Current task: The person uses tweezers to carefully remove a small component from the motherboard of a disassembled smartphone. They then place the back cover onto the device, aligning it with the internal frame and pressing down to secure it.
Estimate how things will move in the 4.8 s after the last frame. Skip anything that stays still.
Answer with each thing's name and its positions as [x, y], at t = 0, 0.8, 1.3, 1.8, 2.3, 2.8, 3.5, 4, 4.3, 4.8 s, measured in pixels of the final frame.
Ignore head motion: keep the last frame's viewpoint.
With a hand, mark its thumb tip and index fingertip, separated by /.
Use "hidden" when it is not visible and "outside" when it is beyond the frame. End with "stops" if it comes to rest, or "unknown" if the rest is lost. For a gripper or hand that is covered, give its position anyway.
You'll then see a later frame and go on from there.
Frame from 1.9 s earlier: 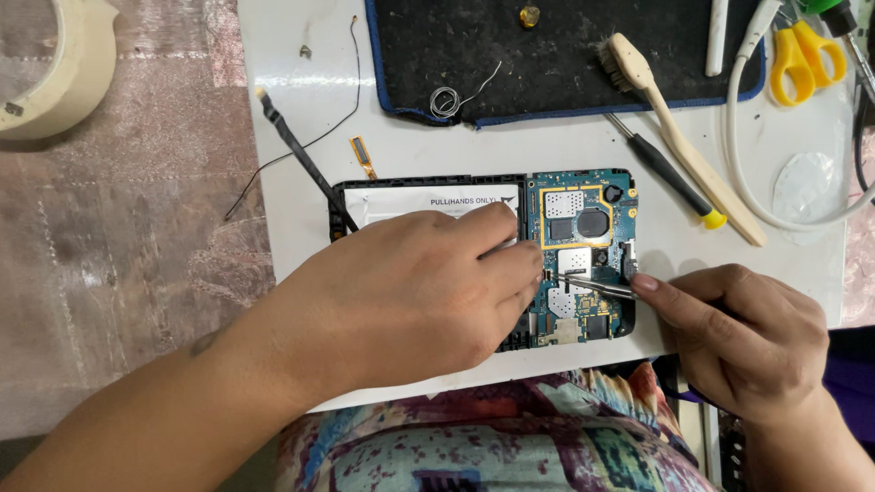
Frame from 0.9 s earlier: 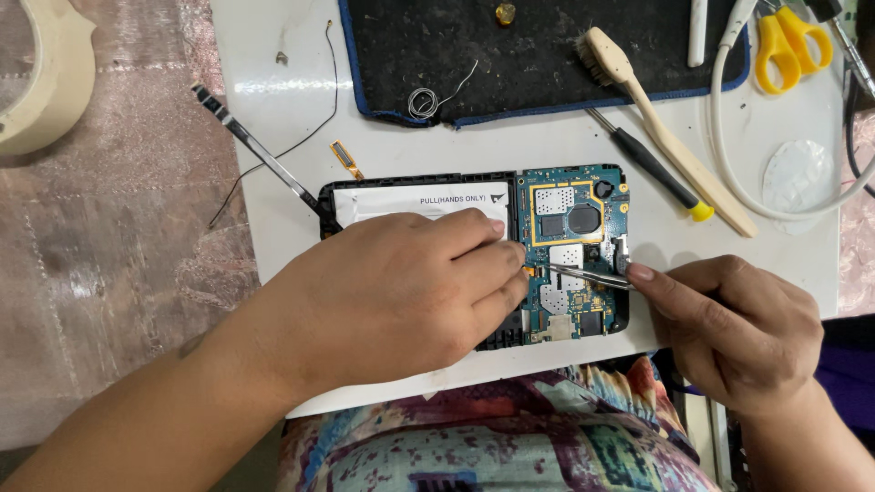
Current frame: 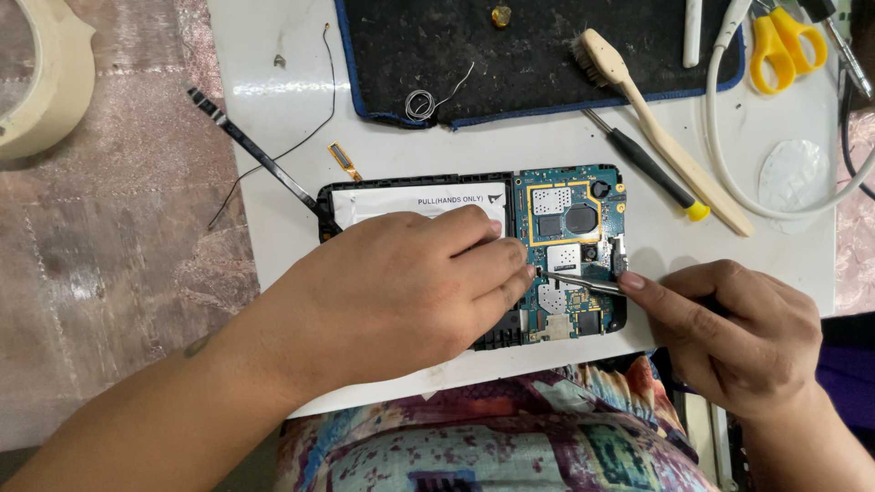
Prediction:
metal tweezers: [612, 287] [615, 289] [623, 280] [624, 269] [617, 264] [618, 259] [614, 262] [630, 256] [630, 256] [650, 251]
long black ribbon cable: [265, 161] [265, 161] [265, 161] [265, 161] [265, 161] [265, 161] [265, 161] [265, 161] [334, 169] [442, 180]
left hand: [479, 296]/[510, 273] [483, 298]/[514, 271] [485, 297]/[509, 268] [508, 317]/[516, 234] [509, 317]/[514, 240] [510, 318]/[514, 240] [506, 312]/[513, 237] [500, 281]/[521, 231] [399, 327]/[390, 253] [375, 260]/[53, 157]
right hand: [667, 310]/[633, 274] [680, 315]/[638, 272] [696, 302]/[658, 264] [665, 284]/[653, 253] [654, 287]/[633, 246] [639, 287]/[624, 237] [636, 294]/[621, 240] [653, 265]/[652, 239] [649, 265]/[650, 241] [666, 260]/[670, 233]

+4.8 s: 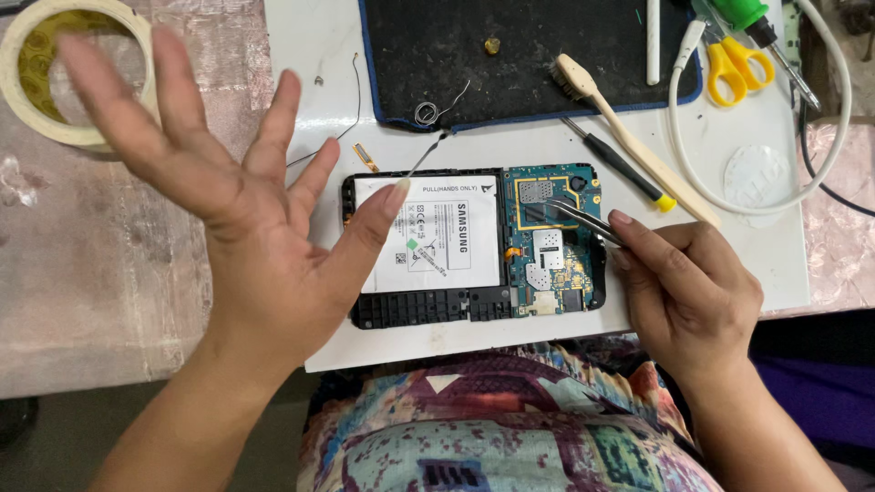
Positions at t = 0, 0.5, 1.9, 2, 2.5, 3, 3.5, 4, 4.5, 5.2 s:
long black ribbon cable: [417, 164] hidden hidden hidden hidden hidden [478, 228] hidden hidden hidden
left hand: [360, 216]/[150, 116] [431, 178]/[496, 127] [468, 250]/[487, 208] [468, 244]/[486, 205] [458, 243]/[476, 208] [454, 243]/[466, 213] [453, 226]/[461, 206] [452, 248]/[455, 229] [436, 260]/[444, 246] [463, 236]/[460, 225]

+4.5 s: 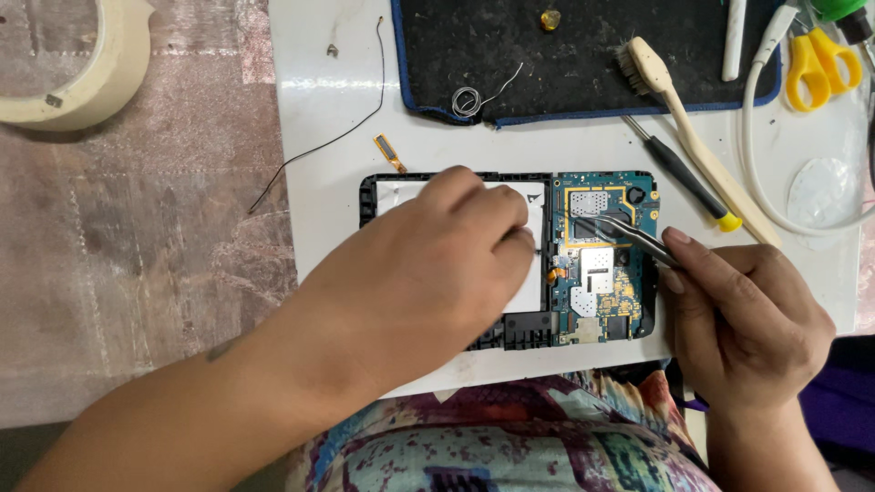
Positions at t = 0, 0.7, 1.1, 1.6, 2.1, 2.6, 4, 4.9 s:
metal tweezers: [662, 253] [663, 253] [665, 255] [670, 252] [669, 254] [665, 253] [656, 262] [658, 271]
left hand: [480, 277]/[489, 260] [521, 255]/[517, 240] [509, 273]/[514, 257] [519, 250]/[547, 246] [522, 256]/[534, 264] [525, 259]/[531, 260] [530, 242]/[544, 247] [518, 257]/[525, 264]
right hand: [672, 256]/[679, 238] [676, 261]/[683, 240] [683, 264]/[685, 243] [687, 267]/[692, 242] [685, 267]/[688, 246] [687, 266]/[686, 243] [682, 272]/[676, 251] [685, 275]/[677, 259]

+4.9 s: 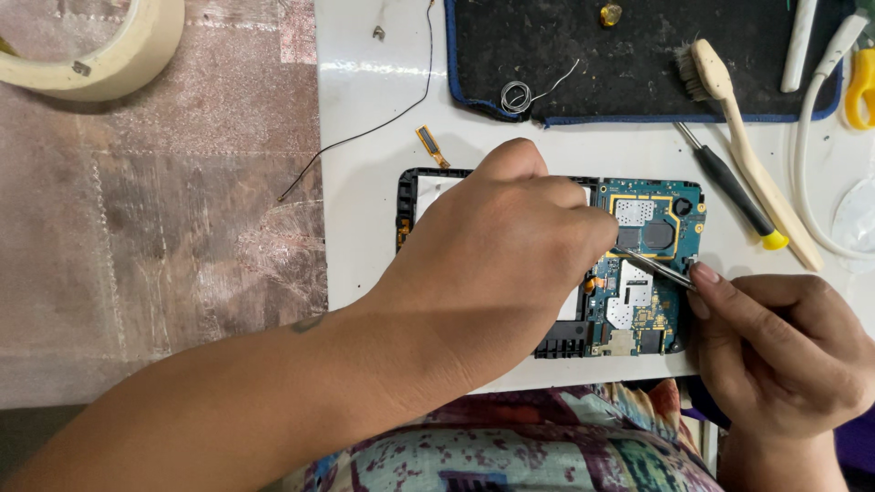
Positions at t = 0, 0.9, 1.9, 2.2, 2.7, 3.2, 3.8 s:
left hand: [558, 260]/[566, 267] [566, 260]/[566, 267] [569, 262]/[567, 267] [565, 272]/[568, 268] [572, 267]/[569, 267] stops

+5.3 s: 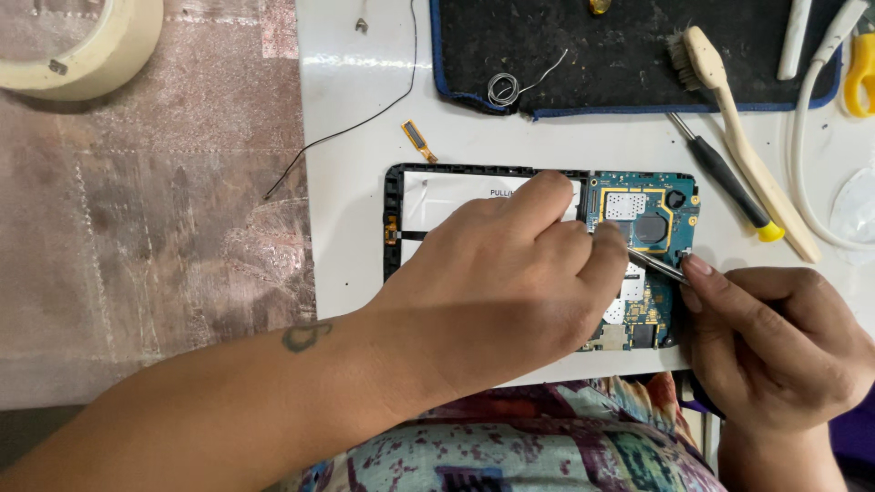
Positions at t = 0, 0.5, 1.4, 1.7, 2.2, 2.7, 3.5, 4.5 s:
metal tweezers: [682, 277] [664, 276] [656, 274] [656, 276] [656, 280] [654, 277] [654, 276] [661, 278]
long black ribbon cable: [416, 235] [482, 236] [428, 234] [451, 235] [441, 235] stops
left hand: [578, 268]/[591, 238] [594, 262]/[674, 210] [544, 286]/[562, 233] [542, 295]/[553, 256] [538, 298]/[558, 254] [540, 295]/[566, 246] stops
right hand: [707, 284]/[702, 263] [688, 279]/[693, 260] [686, 282]/[685, 256] [686, 283]/[685, 258] [685, 284]/[686, 262] [685, 280]/[683, 259] [680, 277]/[678, 256] [686, 285]/[688, 259]

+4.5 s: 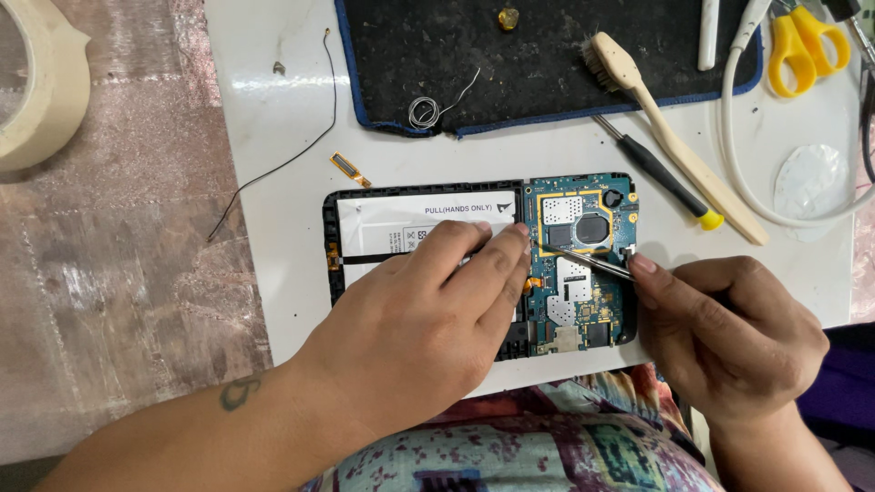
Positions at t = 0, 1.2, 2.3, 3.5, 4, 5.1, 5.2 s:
metal tweezers: [625, 275] [633, 271] [622, 275] [683, 262] [776, 265] [755, 221] [763, 208]
right hand: [651, 278]/[646, 253] [683, 281]/[645, 248] [657, 274]/[642, 254] [707, 269]/[700, 245] [794, 295]/[777, 251] [679, 233]/[714, 210] [681, 227]/[709, 205]

